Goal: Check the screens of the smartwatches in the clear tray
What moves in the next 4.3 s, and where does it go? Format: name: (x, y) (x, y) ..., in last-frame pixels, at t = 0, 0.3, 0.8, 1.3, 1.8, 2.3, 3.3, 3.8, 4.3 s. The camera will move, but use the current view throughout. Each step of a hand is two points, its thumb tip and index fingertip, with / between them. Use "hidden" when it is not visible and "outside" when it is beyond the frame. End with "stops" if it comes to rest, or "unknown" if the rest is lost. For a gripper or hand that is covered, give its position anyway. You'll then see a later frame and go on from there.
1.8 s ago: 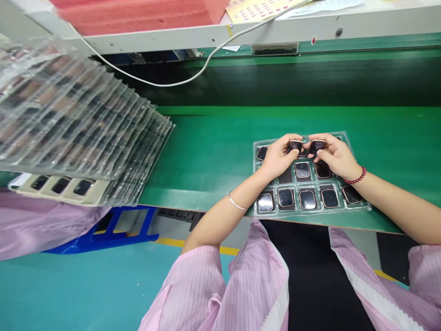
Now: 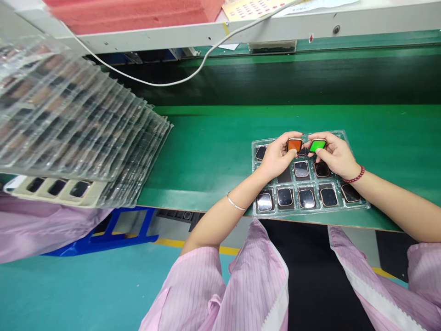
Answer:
left hand: (297, 152)/(302, 136) (299, 153)/(301, 137) (304, 149)/(302, 143) (298, 140)/(302, 143) (296, 147)/(302, 134) (300, 153)/(302, 135) (298, 153)/(300, 136) (294, 155)/(300, 133) (296, 150)/(300, 137)
right hand: (312, 151)/(308, 139) (312, 154)/(308, 139) (312, 149)/(307, 140) (312, 150)/(310, 150) (310, 153)/(310, 144) (310, 156)/(309, 140) (310, 155)/(309, 141) (311, 155)/(309, 141) (313, 154)/(307, 139)

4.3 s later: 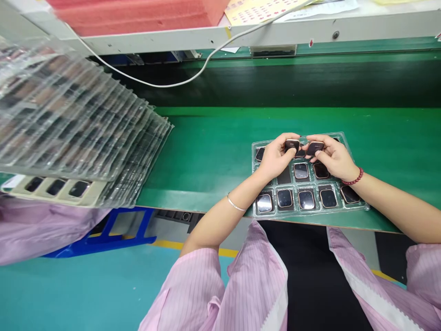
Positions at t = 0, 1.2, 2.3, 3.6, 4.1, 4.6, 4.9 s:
rose-gold smartwatch: (315, 148) (325, 136) (318, 148) stops
left hand: (296, 152)/(299, 138) (283, 124)/(302, 144) (298, 155)/(301, 139) (295, 157)/(302, 140) (294, 157)/(301, 141) (299, 152)/(300, 143) (298, 155)/(301, 141)
right hand: (312, 155)/(306, 140) (335, 126)/(311, 142) (309, 157)/(311, 143) stops

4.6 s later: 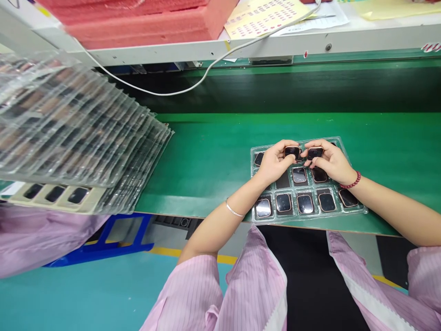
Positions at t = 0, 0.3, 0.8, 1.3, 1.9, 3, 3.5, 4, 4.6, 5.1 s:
rose-gold smartwatch: (292, 153) (293, 151) (293, 151) (326, 205) (284, 138) (291, 151) (284, 153) (269, 160) (287, 150) (288, 151)
rose-gold smartwatch: (315, 154) (315, 154) (314, 154) (318, 150) hidden (321, 154) (347, 151) (402, 145) (309, 150) (309, 150)
left hand: (297, 157)/(297, 147) (295, 159)/(299, 145) (294, 162)/(299, 142) (311, 236)/(344, 195) (289, 160)/(294, 131) (292, 156)/(296, 143) unknown

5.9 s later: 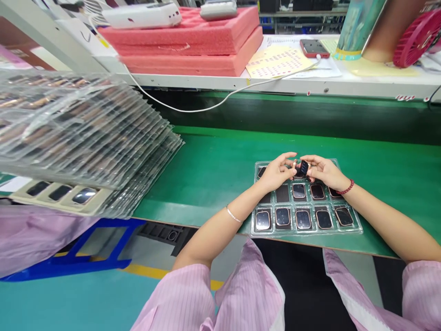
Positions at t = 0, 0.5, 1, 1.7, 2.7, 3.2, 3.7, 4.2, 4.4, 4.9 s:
rose-gold smartwatch: (295, 167) (293, 167) (291, 162) (288, 167) (266, 195) stops
left hand: (300, 171)/(297, 155) (299, 171)/(297, 156) (292, 170)/(295, 155) (290, 166)/(293, 161) unknown
right hand: (306, 172)/(300, 160) (306, 173)/(301, 161) (306, 167)/(301, 153) (307, 170)/(300, 156) (308, 167)/(303, 157) (308, 167)/(302, 157) (308, 166)/(302, 155) (308, 167)/(303, 157) (299, 171)/(299, 170) (310, 177)/(312, 181)

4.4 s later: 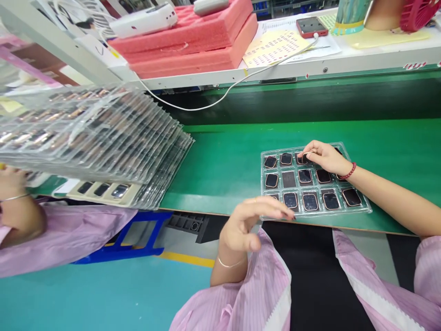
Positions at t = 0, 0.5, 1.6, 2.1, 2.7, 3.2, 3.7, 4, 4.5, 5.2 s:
rose-gold smartwatch: (302, 156) hidden (287, 176) stops
rose-gold smartwatch: (305, 177) (305, 177) (294, 148) (295, 150) (294, 152) stops
rose-gold smartwatch: (323, 176) (323, 176) (313, 145) (310, 149) (313, 149) (313, 149) (313, 151) stops
left hand: (260, 252)/(284, 217) (296, 174)/(298, 170) (294, 144)/(298, 139) (296, 148)/(297, 140) (294, 158)/(299, 146) (294, 159)/(299, 147) (297, 154)/(299, 150) (298, 155)/(298, 150) (296, 156)/(299, 151) (291, 157)/(298, 149)
right hand: (302, 156)/(303, 155) (314, 162)/(317, 166) (315, 144)/(306, 141) (313, 151)/(305, 146) (310, 155)/(306, 143) (311, 153)/(307, 144) (308, 152)/(306, 148) (308, 152)/(306, 148) (307, 152)/(305, 150) (307, 157)/(305, 151)

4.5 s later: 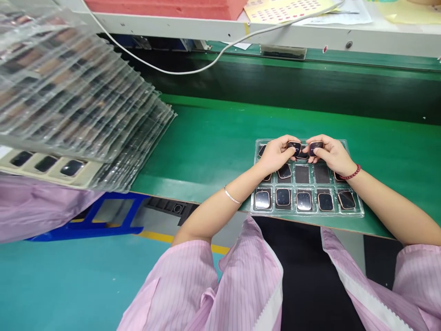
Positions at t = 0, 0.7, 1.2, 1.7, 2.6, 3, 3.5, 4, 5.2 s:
right hand: (310, 149)/(306, 145) (308, 154)/(306, 146) (307, 159)/(303, 142) (308, 152)/(304, 143) (309, 149)/(305, 144) (309, 150)/(305, 145) (309, 150)/(305, 145) (309, 155)/(304, 141) (307, 155)/(303, 142)

